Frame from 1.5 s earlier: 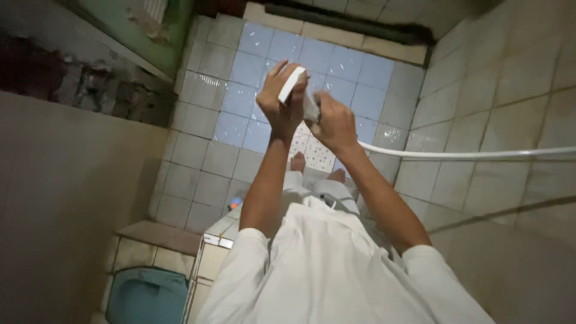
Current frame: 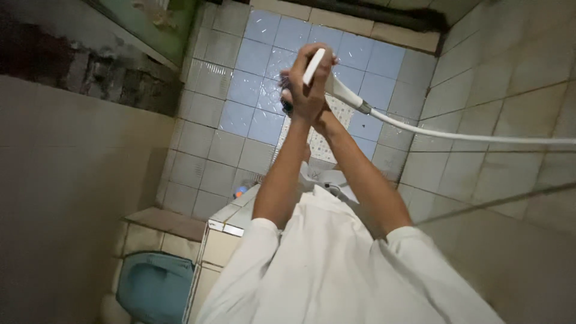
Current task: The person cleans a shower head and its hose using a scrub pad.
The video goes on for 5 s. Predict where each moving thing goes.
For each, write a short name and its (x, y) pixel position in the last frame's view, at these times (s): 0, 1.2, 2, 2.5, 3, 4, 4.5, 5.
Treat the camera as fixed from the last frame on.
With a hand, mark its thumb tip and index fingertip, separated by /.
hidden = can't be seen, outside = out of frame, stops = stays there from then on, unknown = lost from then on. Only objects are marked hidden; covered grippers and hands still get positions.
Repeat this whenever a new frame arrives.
white shower head with hose: (328, 79) (325, 53) (299, 95) (301, 89) (307, 95) (305, 90) (264, 91) (221, 103)
dark scrub pad: (287, 105) (334, 86) (319, 105) (323, 108) (331, 103) (350, 116) (336, 114) (347, 116)
left hand: (325, 66)/(325, 54) (334, 39)/(328, 36) (300, 85)/(308, 74) (311, 89)/(300, 71) (309, 93)/(296, 73) (297, 92)/(296, 72) (308, 78)/(310, 87) (262, 84)/(268, 94)
right hand: (265, 152)/(257, 132) (317, 93)/(325, 66) (305, 114)/(311, 89) (324, 97)/(331, 89) (329, 91)/(334, 85) (348, 118)/(353, 109) (334, 109)/(343, 106) (340, 123)/(343, 109)

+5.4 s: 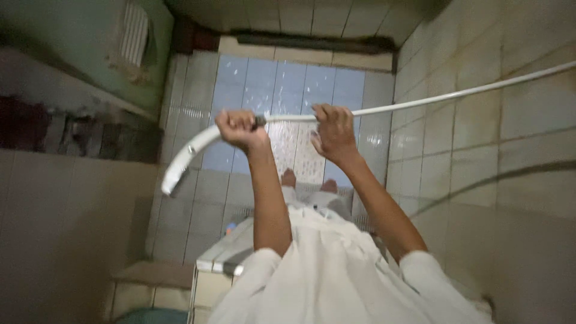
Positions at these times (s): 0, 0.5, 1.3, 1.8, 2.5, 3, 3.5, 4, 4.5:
white shower head with hose: (193, 148) (226, 145) (206, 149) (204, 150) (161, 165) (169, 156) (171, 150) (164, 154) (163, 143)
dark scrub pad: (306, 139) (295, 137) (351, 129) (336, 136) (347, 133) (333, 138) (339, 137) (345, 135) (351, 134)
left hand: (223, 113)/(232, 128) (258, 118)/(262, 131) (240, 118)/(245, 130) (248, 117)/(250, 131) (266, 116)/(276, 134) (274, 112)/(283, 134) (264, 110)/(273, 130) (258, 114)/(270, 129) (272, 108)/(280, 131)
right hand: (311, 132)/(312, 111) (298, 142)/(298, 121) (344, 119)/(352, 117) (331, 126)/(334, 123) (341, 123)/(349, 119) (330, 132)/(333, 127) (380, 111)/(384, 109) (426, 95)/(431, 90) (348, 128)/(350, 123)

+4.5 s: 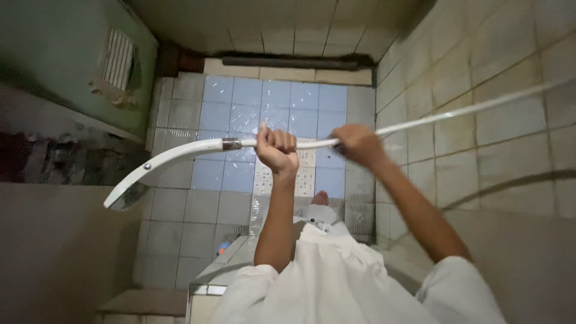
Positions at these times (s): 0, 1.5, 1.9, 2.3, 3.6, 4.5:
white shower head with hose: (151, 167) (232, 153) (229, 150) (249, 141) (261, 161) (273, 157)
dark scrub pad: (338, 147) (291, 154) (316, 142) (280, 148) (307, 163) (292, 169)
left hand: (260, 126)/(269, 148) (239, 132)/(245, 148) (238, 128)/(245, 144) (258, 124)/(262, 129) (236, 128)/(232, 136) (251, 123)/(246, 134)
right hand: (335, 141)/(337, 136) (285, 152)/(286, 131) (302, 138)/(310, 137) (276, 165)/(280, 132) (301, 152)/(306, 147) (287, 158)/(292, 146)

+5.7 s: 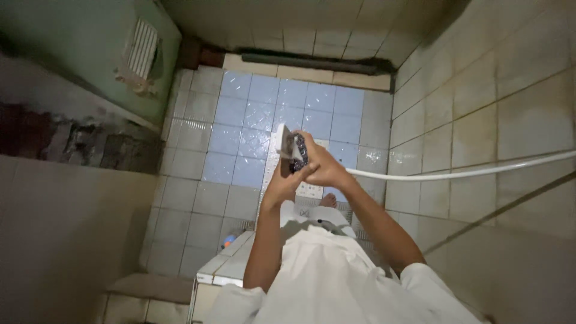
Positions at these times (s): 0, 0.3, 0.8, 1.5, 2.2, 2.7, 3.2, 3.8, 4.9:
white shower head with hose: (287, 148) (291, 150) (297, 172) (286, 147) (291, 143) (290, 148) (292, 149) (293, 148) (291, 139)
dark scrub pad: (300, 154) (310, 171) (273, 188) (265, 155) (271, 137) (268, 138) (271, 136) (279, 143) (279, 152)
left hand: (312, 170)/(299, 146) (306, 167)/(298, 157) (281, 189)/(292, 168) (253, 141)/(268, 117) (271, 132)/(259, 115) (272, 139)/(271, 132) (262, 131)/(273, 120) (270, 143)/(284, 118) (265, 131)/(279, 122)
right hand: (295, 181)/(296, 133) (316, 192)/(302, 137) (310, 190)/(300, 173) (287, 166)/(294, 145) (290, 165)/(298, 148) (291, 165)/(300, 149) (293, 167)/(301, 150) (296, 168)/(304, 151) (297, 160)/(306, 148)

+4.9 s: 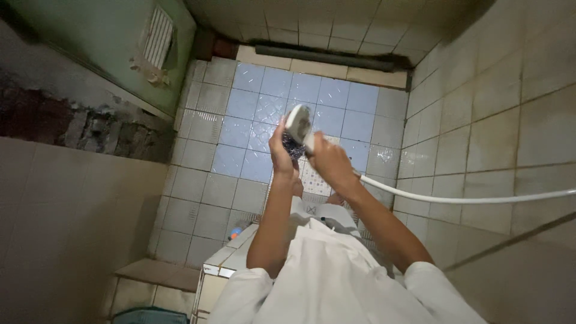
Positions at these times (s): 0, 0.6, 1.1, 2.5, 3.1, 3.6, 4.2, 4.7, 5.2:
white shower head with hose: (303, 131) (299, 138) (296, 138) (291, 140) (294, 141) (303, 134) (297, 148) (301, 146) (303, 133)
dark scrub pad: (291, 145) (289, 148) (285, 143) (278, 140) (287, 150) (289, 137) (282, 140) (290, 133) (284, 129)
left hand: (278, 123)/(292, 114) (277, 128)/(289, 121) (274, 125)/(285, 115) (267, 125)/(277, 116) (271, 133)/(285, 125) (278, 124)/(292, 123) (276, 119)/(297, 126) (277, 118)/(301, 122) (287, 122)/(288, 106)
right hand: (308, 154)/(318, 141) (307, 158)/(316, 144) (307, 161)/(312, 148) (302, 160)/(310, 149) (306, 159)/(314, 145) (309, 159)/(316, 140) (307, 167)/(313, 161) (306, 171)/(307, 164) (304, 159)/(309, 147)

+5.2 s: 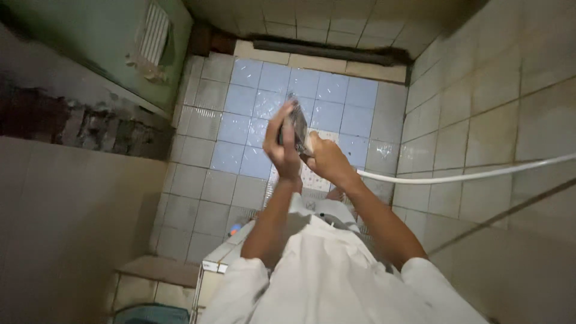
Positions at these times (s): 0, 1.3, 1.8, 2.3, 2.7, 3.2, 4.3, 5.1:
white shower head with hose: (302, 136) (310, 151) (304, 141) (304, 137) (299, 136) (294, 131) (292, 106) (276, 116)
dark scrub pad: (284, 131) (294, 146) (293, 142) (296, 146) (288, 126) (285, 142) (277, 119) (311, 142)
left hand: (287, 124)/(288, 109) (306, 137)/(307, 147) (281, 126)/(294, 124) (280, 130)/(298, 127) (305, 132)/(300, 112) (258, 138)/(273, 121) (315, 125)/(297, 103) (322, 132)/(312, 134)
right hand: (304, 161)/(309, 150) (306, 166)/(310, 147) (308, 164)/(315, 153) (303, 162)/(313, 152) (304, 166)/(314, 155) (313, 166)/(318, 151) (313, 166)/(320, 131) (305, 165)/(312, 160)

